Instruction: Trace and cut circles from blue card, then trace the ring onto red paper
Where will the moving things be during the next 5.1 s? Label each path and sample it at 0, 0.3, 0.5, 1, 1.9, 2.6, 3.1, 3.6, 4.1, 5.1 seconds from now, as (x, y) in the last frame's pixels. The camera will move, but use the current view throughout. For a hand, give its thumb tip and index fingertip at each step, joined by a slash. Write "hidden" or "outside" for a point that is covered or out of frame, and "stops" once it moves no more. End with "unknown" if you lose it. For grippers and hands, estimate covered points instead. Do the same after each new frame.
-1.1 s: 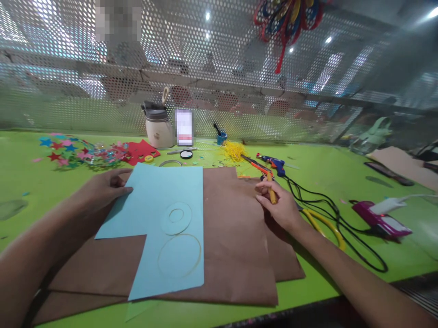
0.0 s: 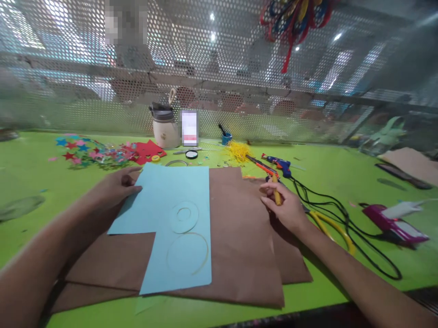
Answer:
light blue card sheet: (175, 220) (190, 218) (200, 218) (202, 209) (211, 220) (211, 213) stops
light blue card ring: (183, 216) (196, 218) (206, 220) (210, 218) (218, 225) stops
yellow pen: (276, 193) (277, 192) (277, 193) (277, 190) (248, 210) (247, 217) (245, 215) (244, 215) (248, 223) (258, 190)
right hand: (262, 198)/(261, 190) (264, 197)/(263, 189) (265, 196)/(264, 188) (264, 194)/(263, 185) (244, 220)/(232, 210) (243, 229)/(230, 215) (242, 227)/(229, 215) (241, 225)/(229, 213) (246, 231)/(232, 223) (263, 184)/(246, 184)

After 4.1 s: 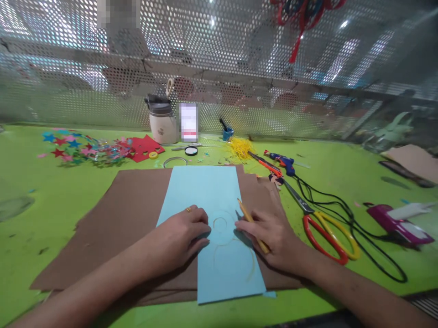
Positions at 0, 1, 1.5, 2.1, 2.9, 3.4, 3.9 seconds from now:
yellow pen: (253, 226) (266, 193) (252, 209) (252, 210) (251, 211) (272, 193) (261, 203)
left hand: (208, 238)/(210, 241) (208, 246)/(210, 241) (207, 245)/(209, 244) (206, 243)/(210, 242) (203, 240)/(209, 241) (204, 243)/(208, 243) (204, 246)/(209, 243)
right hand: (251, 235)/(236, 226) (272, 187)/(252, 186) (243, 203)/(243, 211) (241, 204)/(244, 213) (242, 203)/(245, 214) (261, 188)/(256, 190) (249, 202)/(245, 200)

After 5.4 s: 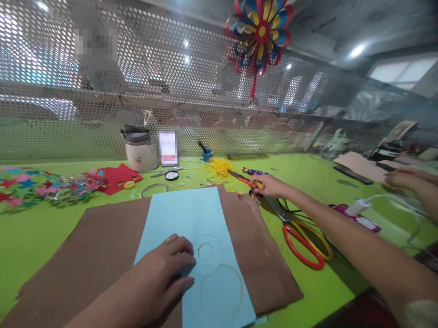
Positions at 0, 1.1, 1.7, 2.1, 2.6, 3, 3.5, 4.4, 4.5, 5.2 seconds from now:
yellow pen: (257, 184) (258, 213) (243, 257) (250, 269) (243, 246) (240, 232) (228, 229) (223, 230) stops
small round paper figure cutout: (255, 194) (228, 232) (209, 292) (224, 295) (222, 265) (230, 254) (222, 248) stops
left hand: (187, 275)/(194, 277) (193, 249)/(197, 250) (201, 277)/(195, 286) (197, 315)/(210, 300) (202, 306)/(218, 293) (200, 305)/(216, 299) (205, 305)/(218, 296) (212, 289)/(216, 272) (212, 296)/(218, 273) (211, 294)/(220, 273)
right hand: (256, 191)/(252, 187) (241, 224)/(239, 212) (225, 284)/(225, 264) (234, 287)/(231, 278) (228, 255)/(228, 251) (234, 243)/(226, 242) (232, 238)/(217, 237) (226, 238)/(212, 237) stops

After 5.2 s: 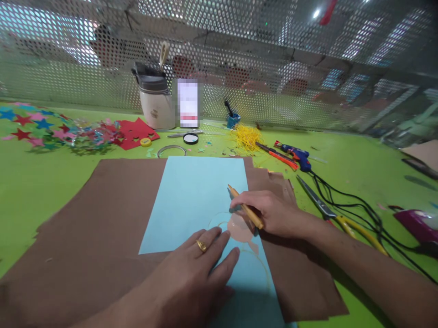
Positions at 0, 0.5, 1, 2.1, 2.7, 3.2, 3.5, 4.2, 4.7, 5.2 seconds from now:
yellow pen: (245, 207) (245, 206) (245, 206) (256, 210) (252, 213) (251, 213) (252, 213) (253, 209) (254, 206) (256, 205)
right hand: (247, 215)/(232, 211) (244, 213)/(232, 209) (243, 212)/(231, 208) (243, 210)/(245, 217) (239, 211)/(241, 220) (238, 212)/(240, 221) (238, 212)/(240, 221) (239, 208)/(242, 217) (240, 204)/(243, 213) (244, 199)/(247, 209)

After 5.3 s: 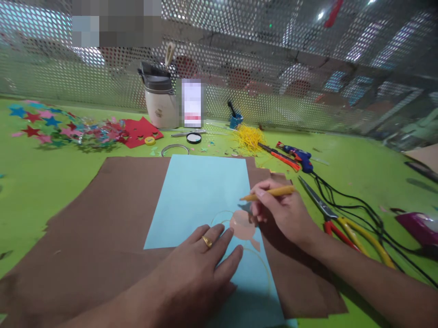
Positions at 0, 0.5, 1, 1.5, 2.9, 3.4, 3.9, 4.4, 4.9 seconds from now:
yellow pen: (268, 193) (261, 217) (271, 212) (281, 210) (276, 210) (273, 212) (259, 233) (258, 235) (256, 236)
small round paper figure cutout: (243, 226) (242, 228) (251, 233) (259, 238) (204, 224) (211, 231) (211, 226) (218, 228) (217, 226)
left hand: (232, 276)/(241, 251) (233, 279)/(240, 252) (235, 278)/(243, 250) (212, 257)/(230, 244) (204, 216)/(203, 208) (209, 221)/(202, 222) (204, 215)/(201, 211) (217, 239)/(219, 229) (218, 234)/(221, 229)
right hand: (253, 189)/(252, 198) (245, 228)/(243, 216) (256, 219)/(253, 212) (261, 223)/(261, 211) (262, 212)/(254, 208) (261, 215)/(253, 210) (258, 241)/(241, 232) stops

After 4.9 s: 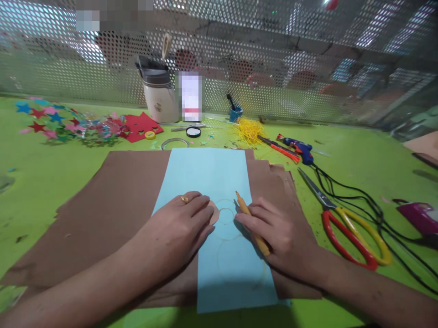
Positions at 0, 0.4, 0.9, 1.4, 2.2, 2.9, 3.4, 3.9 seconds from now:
yellow pen: (252, 224) (252, 225) (252, 225) (265, 204) (249, 192) (242, 198) (238, 200) (238, 201)
right hand: (254, 231)/(235, 222) (255, 231)/(235, 222) (255, 231)/(234, 222) (253, 210)/(239, 196) (242, 190)/(239, 196) (237, 197)/(236, 202) (233, 200)/(232, 206) (233, 202)/(231, 206)

